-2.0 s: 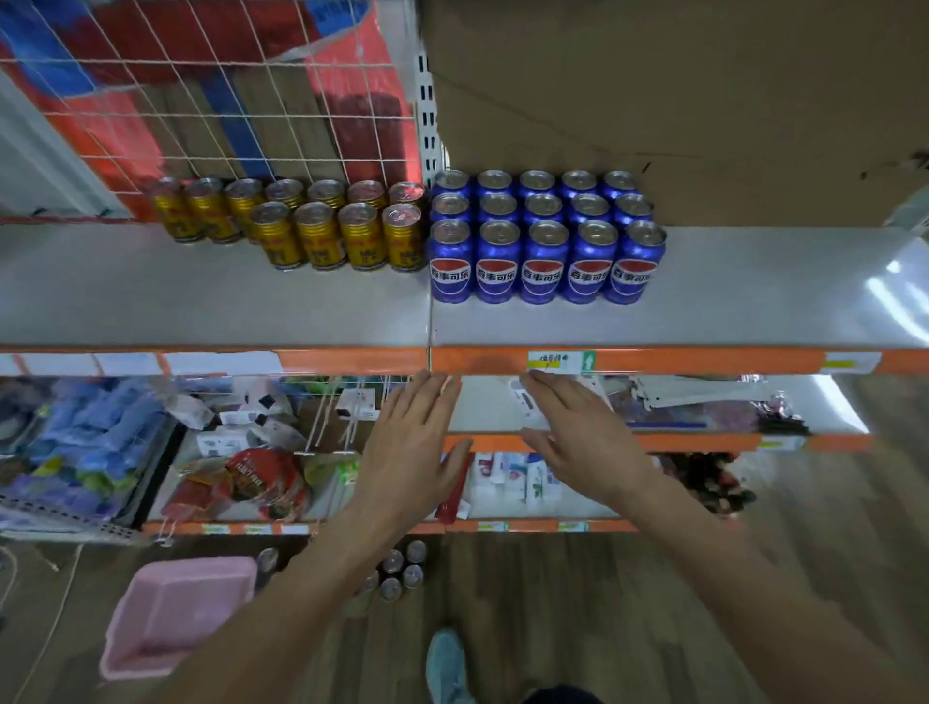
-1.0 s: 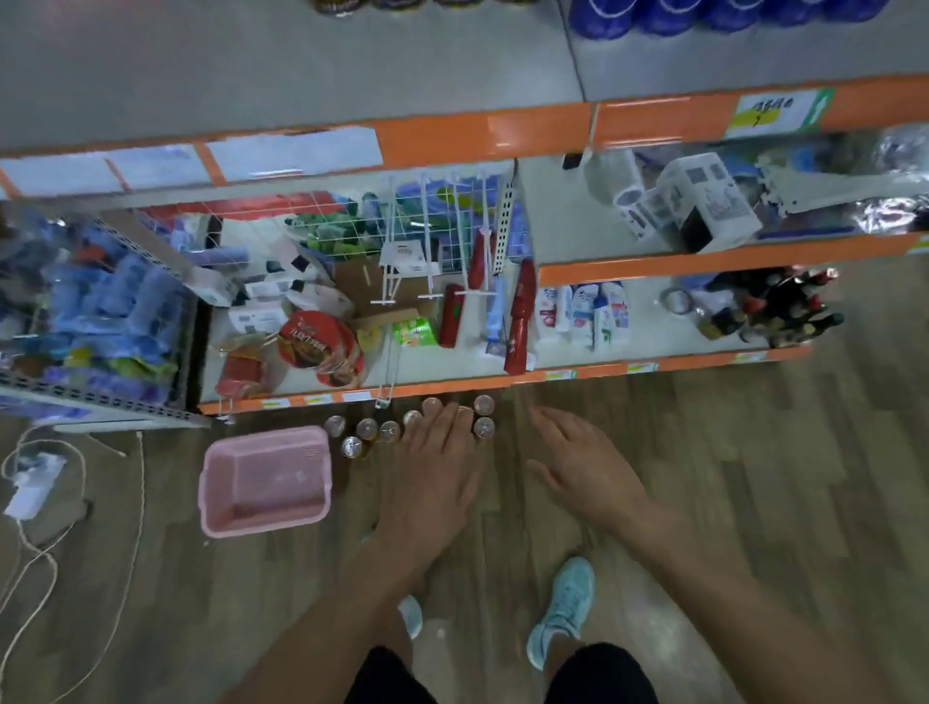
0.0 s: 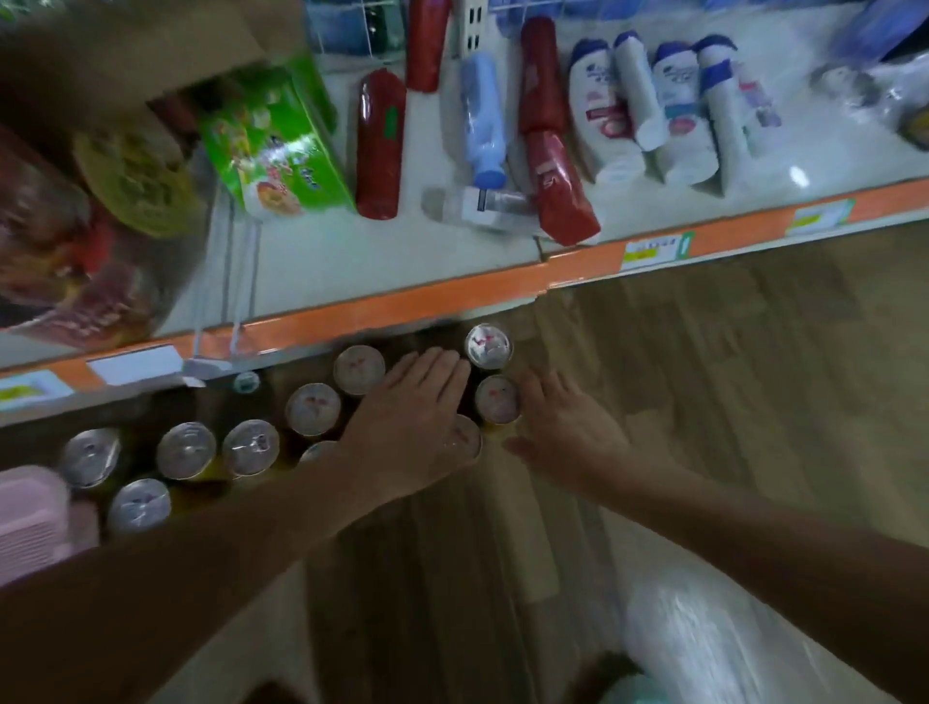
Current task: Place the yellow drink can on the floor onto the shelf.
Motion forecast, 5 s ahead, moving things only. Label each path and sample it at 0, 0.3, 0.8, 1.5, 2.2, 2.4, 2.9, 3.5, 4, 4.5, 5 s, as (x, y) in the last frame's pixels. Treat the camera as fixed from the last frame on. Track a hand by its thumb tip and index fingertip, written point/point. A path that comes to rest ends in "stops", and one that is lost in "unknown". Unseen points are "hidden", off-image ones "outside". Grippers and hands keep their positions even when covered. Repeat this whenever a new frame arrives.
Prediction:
yellow drink can: (463, 438) (463, 438) (468, 452) (449, 416) (425, 635) hidden hidden hidden hidden hidden hidden
yellow drink can: (496, 402) (496, 402) (521, 428) (549, 396) hidden hidden hidden hidden hidden hidden hidden
left hand: (474, 436)/(462, 356) (476, 437)/(460, 367) (444, 494)/(457, 424) (481, 431)/(465, 347) (550, 457)/(481, 392) unknown
right hand: (500, 438)/(514, 364) (482, 437)/(508, 375) (496, 450)/(531, 401) (512, 409)/(532, 328) (724, 489)/(705, 339) unknown

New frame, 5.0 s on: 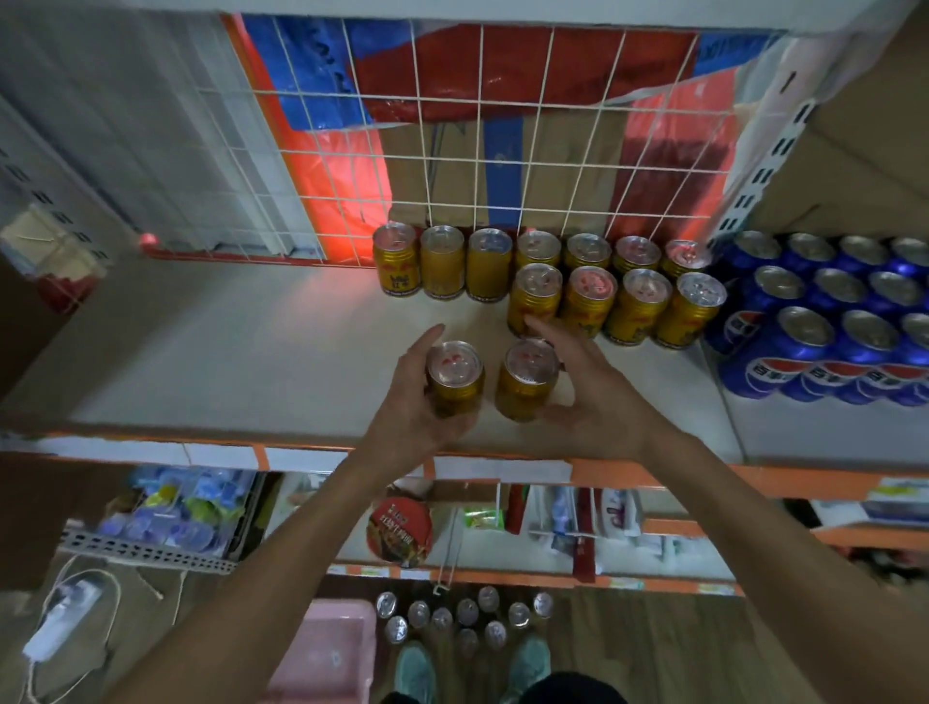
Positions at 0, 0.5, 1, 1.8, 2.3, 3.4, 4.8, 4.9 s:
yellow drink can: (454, 379) (457, 382) (456, 377) (437, 304) (440, 292) (436, 303) stops
yellow drink can: (527, 379) (514, 383) (509, 374) (479, 308) (480, 298) (486, 306) stops
left hand: (481, 420)/(447, 335) (454, 415)/(459, 340) (451, 411)/(453, 335) (432, 344)/(441, 278) (435, 333)/(440, 265) (512, 589)/(513, 520) (525, 638)/(526, 601) (526, 631)/(525, 592)
right hand: (526, 414)/(532, 323) (512, 407)/(518, 350) (518, 408)/(524, 356) (509, 329)/(491, 281) (507, 328)/(492, 272) (570, 563)/(570, 491) (550, 644)/(562, 614) (546, 629)/(561, 599)

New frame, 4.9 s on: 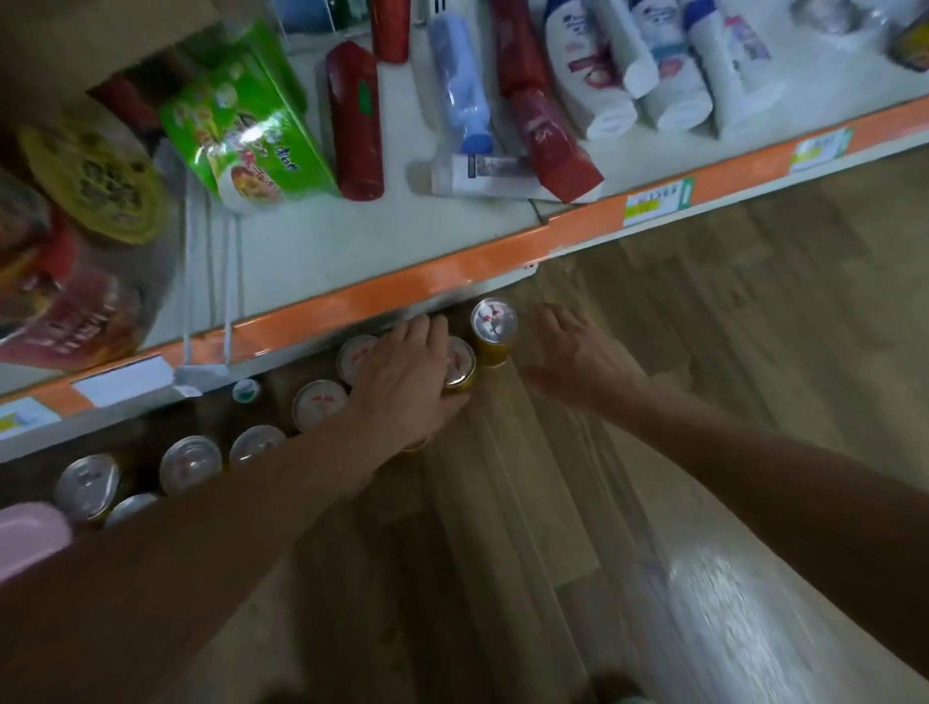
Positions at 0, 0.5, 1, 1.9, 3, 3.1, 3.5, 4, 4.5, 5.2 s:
yellow drink can: (457, 364) (456, 357) (440, 316) hidden hidden hidden hidden hidden hidden hidden
yellow drink can: (493, 329) (491, 329) (530, 286) hidden hidden hidden hidden hidden hidden hidden
left hand: (473, 385)/(443, 307) (468, 387)/(449, 329) (490, 313)/(449, 258) unknown
right hand: (517, 363)/(528, 292) (472, 362)/(495, 301) (494, 286)/(514, 224) unknown

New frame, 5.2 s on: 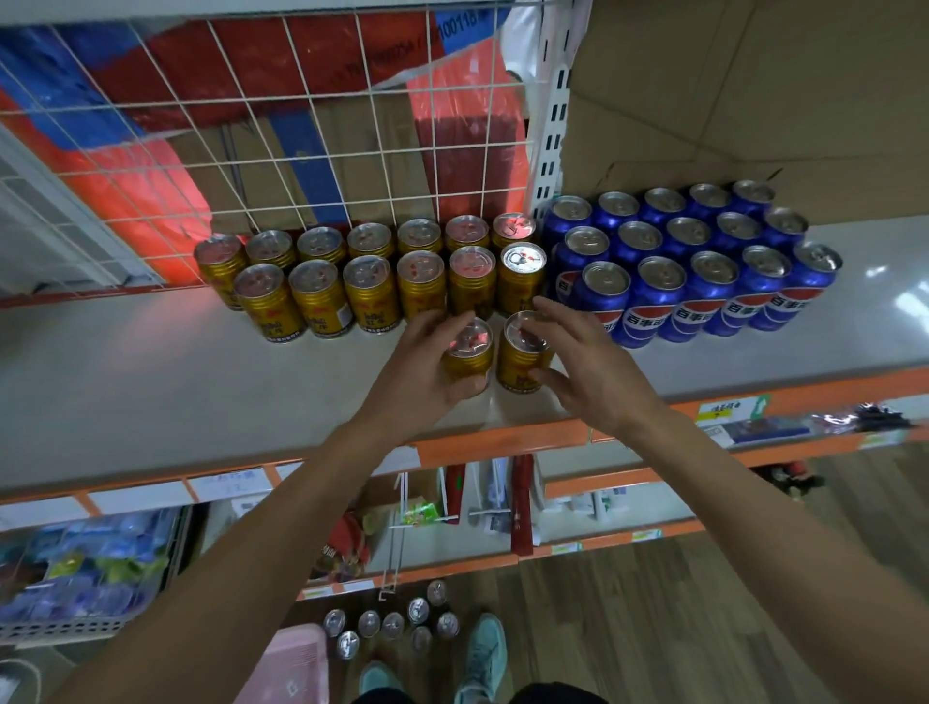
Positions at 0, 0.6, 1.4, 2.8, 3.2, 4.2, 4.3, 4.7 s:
yellow drink can: (467, 353) (478, 341) (484, 314) (480, 321) stops
yellow drink can: (523, 351) (524, 343) (528, 316) stops
left hand: (477, 379)/(467, 315) (491, 371)/(476, 306) (498, 349)/(484, 285) (342, 687)/(343, 617) outside/(388, 681) (438, 605)/(442, 578) (436, 607)/(444, 579) (439, 612)/(448, 586)
right hand: (537, 374)/(528, 322) (547, 367)/(534, 320) (559, 323)/(542, 290) (438, 700)/(432, 627) outside/(454, 671) (444, 642)/(449, 605) (442, 641)/(448, 606) (453, 641)/(461, 609)

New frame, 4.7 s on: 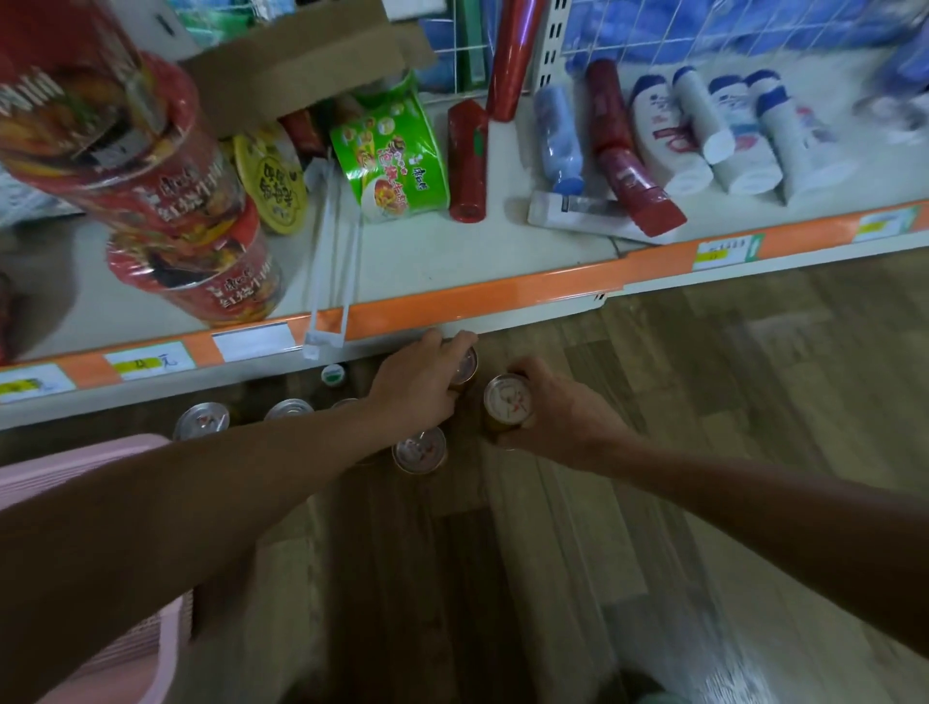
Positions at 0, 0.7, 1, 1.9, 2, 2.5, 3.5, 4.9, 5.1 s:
yellow drink can: (462, 367) (468, 255) (474, 256) (466, 249) (467, 249) (459, 269) hidden hidden hidden
yellow drink can: (507, 404) (574, 259) (580, 228) (569, 247) (570, 247) (553, 267) hidden hidden hidden
left hand: (455, 393)/(472, 335) (500, 250)/(466, 194) (512, 214)/(480, 175) (513, 262)/(472, 205) (514, 260)/(474, 207) (494, 280)/(466, 237) unknown
right hand: (496, 440)/(509, 375) (546, 257)/(557, 196) (585, 176)/(565, 157) (536, 255)/(532, 213) (527, 270)/(536, 210) (525, 287)/(529, 242) unknown

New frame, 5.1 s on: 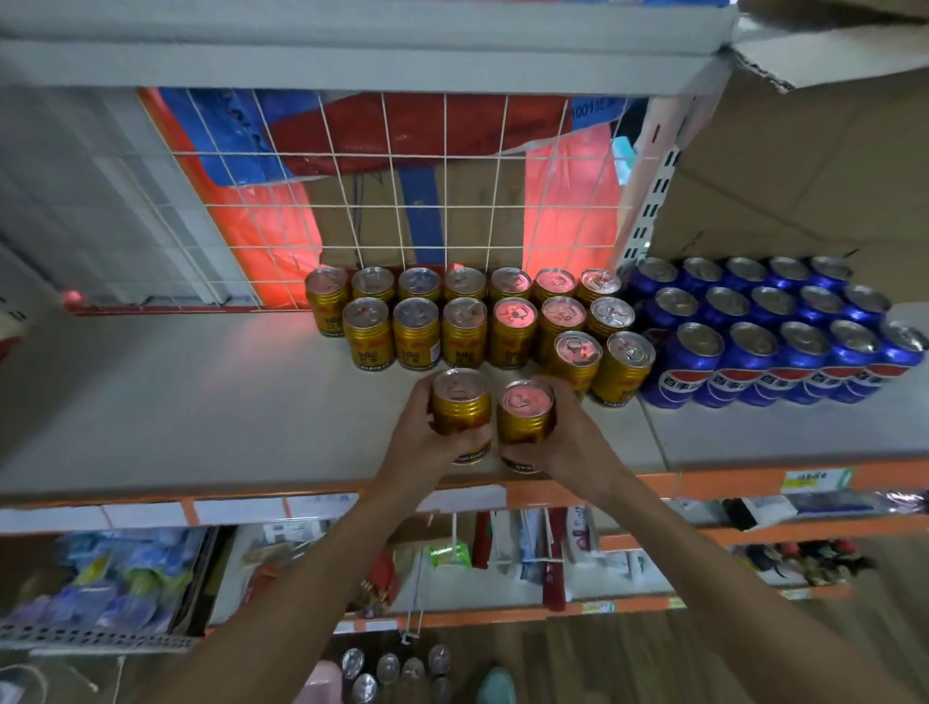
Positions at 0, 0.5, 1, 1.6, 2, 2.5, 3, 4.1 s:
yellow drink can: (460, 412) (465, 410) (468, 398) (473, 369) (471, 367) (473, 368) (463, 375) hidden
yellow drink can: (525, 422) (518, 413) (512, 401) (513, 370) (513, 369) (512, 369) (519, 364) hidden
left hand: (489, 435)/(462, 380) (494, 447)/(455, 372) (474, 432)/(473, 367) (478, 404)/(475, 341) (475, 404)/(474, 339) (475, 404)/(474, 339) (435, 452)/(440, 373) outside
right hand: (501, 455)/(527, 384) (508, 451)/(529, 371) (529, 421)/(521, 377) (536, 384)/(521, 342) (533, 386)/(520, 339) (528, 392)/(520, 341) (510, 445)/(507, 381) outside

